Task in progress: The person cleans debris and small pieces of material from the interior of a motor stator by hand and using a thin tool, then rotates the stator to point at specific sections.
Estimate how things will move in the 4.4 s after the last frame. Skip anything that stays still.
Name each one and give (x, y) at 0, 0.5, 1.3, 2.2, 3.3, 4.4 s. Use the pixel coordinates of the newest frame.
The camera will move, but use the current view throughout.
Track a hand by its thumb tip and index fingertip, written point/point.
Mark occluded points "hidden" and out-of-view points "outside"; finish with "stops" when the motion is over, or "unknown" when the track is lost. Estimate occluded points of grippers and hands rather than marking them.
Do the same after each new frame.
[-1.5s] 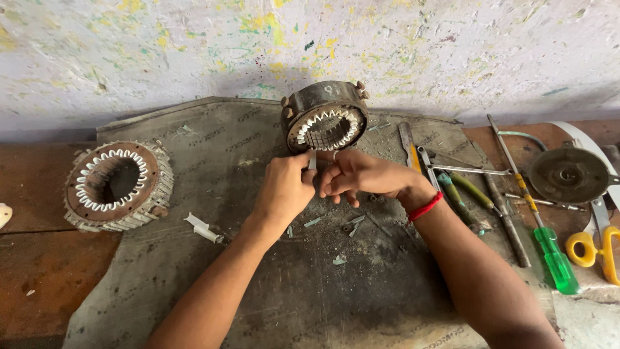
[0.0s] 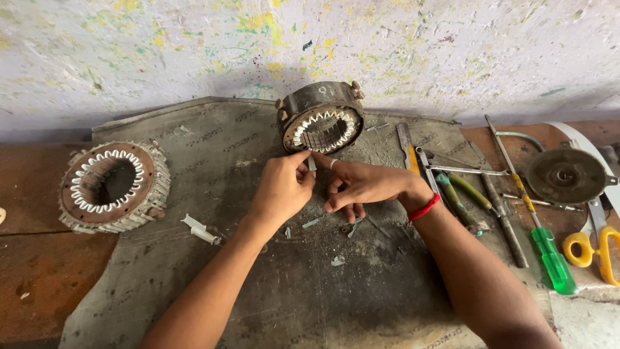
left hand: (311, 173)/(314, 150) (305, 177)/(315, 148) (292, 130)/(277, 104) (299, 123)/(282, 104) (308, 150)/(278, 101) (310, 148)/(277, 99)
right hand: (325, 208)/(313, 146) (319, 182)/(311, 151) (311, 160)/(317, 157) (318, 159)/(319, 151) stops

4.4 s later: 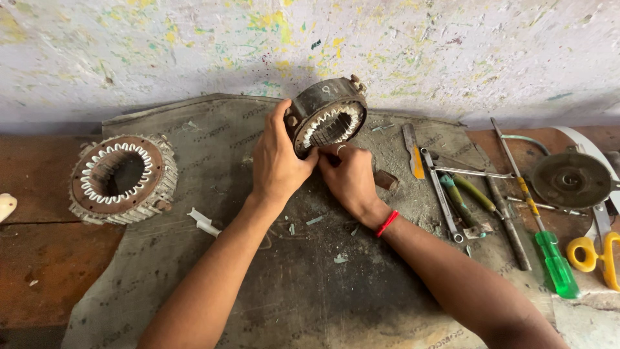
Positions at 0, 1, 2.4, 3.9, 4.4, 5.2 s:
dark metal motor stator: (326, 115) (327, 115) (330, 117) (312, 119) (311, 119) (317, 121)
white insulation strip: hidden hidden (323, 157) (309, 154) (307, 151) hidden
left hand: (316, 147)/(285, 98) (311, 152)/(286, 98) (330, 169)/(286, 97) (310, 162)/(268, 93) (308, 154)/(267, 93) (316, 160)/(275, 98)
right hand: (322, 157)/(321, 146) (320, 151)/(331, 150) (348, 143)/(362, 100) (347, 145)/(353, 89) stops

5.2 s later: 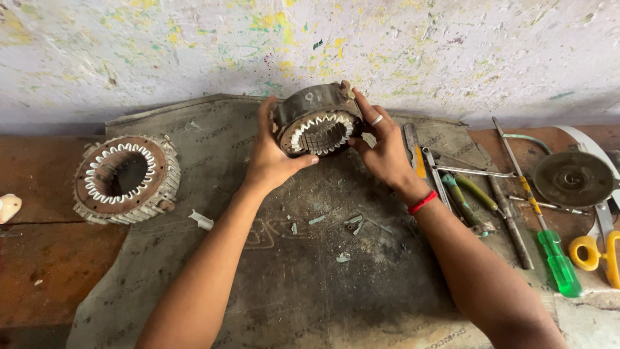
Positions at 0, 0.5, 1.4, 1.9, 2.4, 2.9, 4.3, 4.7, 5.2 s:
white insulation strip: (200, 218) (200, 218) (200, 218) (201, 221) (210, 226) (241, 224) (288, 164) (313, 162) (324, 146)
white insulation strip: (205, 225) (205, 225) (205, 225) (205, 225) (221, 232) (234, 235) (234, 235) (234, 235) hidden
left hand: (317, 159)/(275, 98) (318, 158)/(300, 116) (220, 212)/(221, 182) (207, 222)/(211, 189) (210, 219)/(218, 189) (265, 184)/(259, 155) (282, 178)/(281, 176) (301, 170)/(300, 165) (305, 113)/(279, 74)
right hand: (351, 143)/(354, 90) (352, 143)/(360, 88) (354, 141)/(365, 93) (355, 142)/(364, 92) (356, 141)/(365, 95) (365, 137)/(366, 92) (353, 150)/(335, 144) (319, 169)/(317, 161) (328, 153)/(325, 139)

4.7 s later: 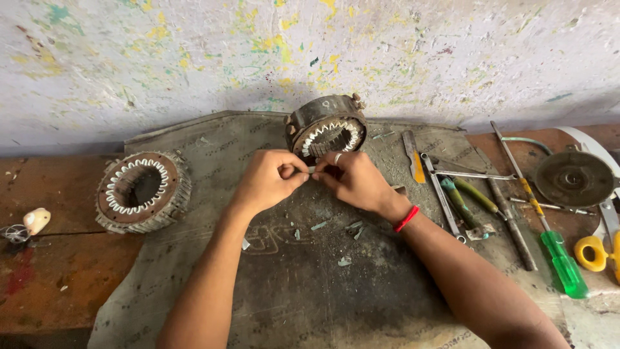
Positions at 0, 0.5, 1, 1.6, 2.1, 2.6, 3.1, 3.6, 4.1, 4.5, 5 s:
dark metal motor stator: (326, 130) (326, 130) (339, 121) (314, 120) (325, 124) (330, 123) stops
white insulation strip: (312, 170) (322, 154) (318, 154) (322, 153) (315, 158) (314, 160) (316, 156) (314, 158) (316, 165) stops
left hand: (303, 177)/(302, 172) (302, 124)/(277, 90) (362, 114)/(350, 78) (321, 88)/(310, 74) (342, 107)/(333, 94) (349, 104)/(335, 85) stops
right hand: (319, 176)/(317, 169) (327, 161)/(324, 147) (327, 161)/(326, 151) (326, 159)/(327, 149) (325, 163)/(322, 156) (318, 164)/(320, 157) (320, 160)/(320, 153) (316, 159)/(320, 155) (316, 156)/(317, 159) (317, 154)/(317, 159) (313, 156)/(317, 152)

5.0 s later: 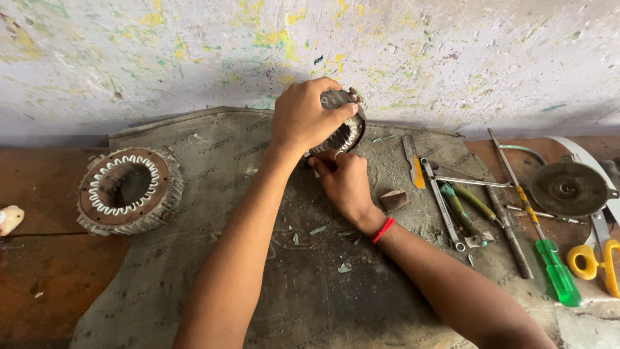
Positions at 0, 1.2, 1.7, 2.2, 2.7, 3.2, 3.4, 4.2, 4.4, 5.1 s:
dark metal motor stator: (332, 125) (332, 126) (333, 127) (334, 126) (334, 126) (332, 126) (326, 127) (325, 123) (334, 124) (316, 128)
left hand: (353, 109)/(339, 91) (353, 110)/(339, 92) (355, 109)/(339, 91) (354, 111)/(339, 92) (356, 110)/(341, 92) (354, 110)/(340, 92) (347, 107)/(336, 94) (321, 116)/(314, 64) (321, 121)/(319, 76) (286, 127)/(289, 95)
right hand: (313, 160)/(316, 156) (322, 170)/(320, 165) (319, 176)/(315, 168) (317, 167)/(315, 160) (318, 167)/(325, 162) (321, 170)/(324, 163) (333, 165)/(334, 161) (352, 146)/(361, 115) (363, 141)/(372, 106) (285, 238)/(267, 218)

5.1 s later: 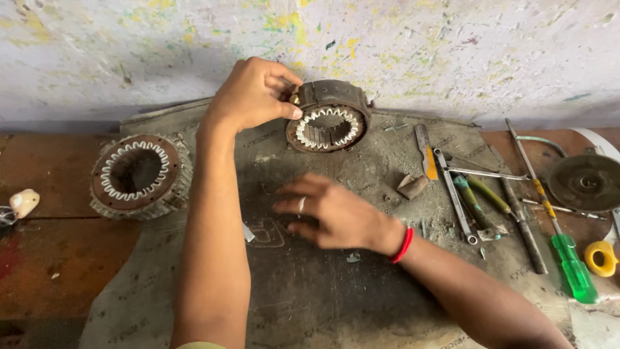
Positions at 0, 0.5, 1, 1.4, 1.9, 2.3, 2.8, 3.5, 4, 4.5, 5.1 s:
white insulation strip: (248, 233) (276, 207) (301, 183) (321, 158) (342, 139) (338, 138) hidden hidden hidden hidden hidden
left hand: (297, 115)/(301, 82) (298, 116)/(297, 86) (335, 108)/(320, 78) (341, 91)/(314, 76) stops
right hand: (294, 228)/(276, 207) (261, 269)/(245, 239) (310, 192)/(298, 182) (324, 161)/(326, 159) (347, 144)/(347, 136) (343, 142)/(344, 136) (340, 145)/(341, 136) stops

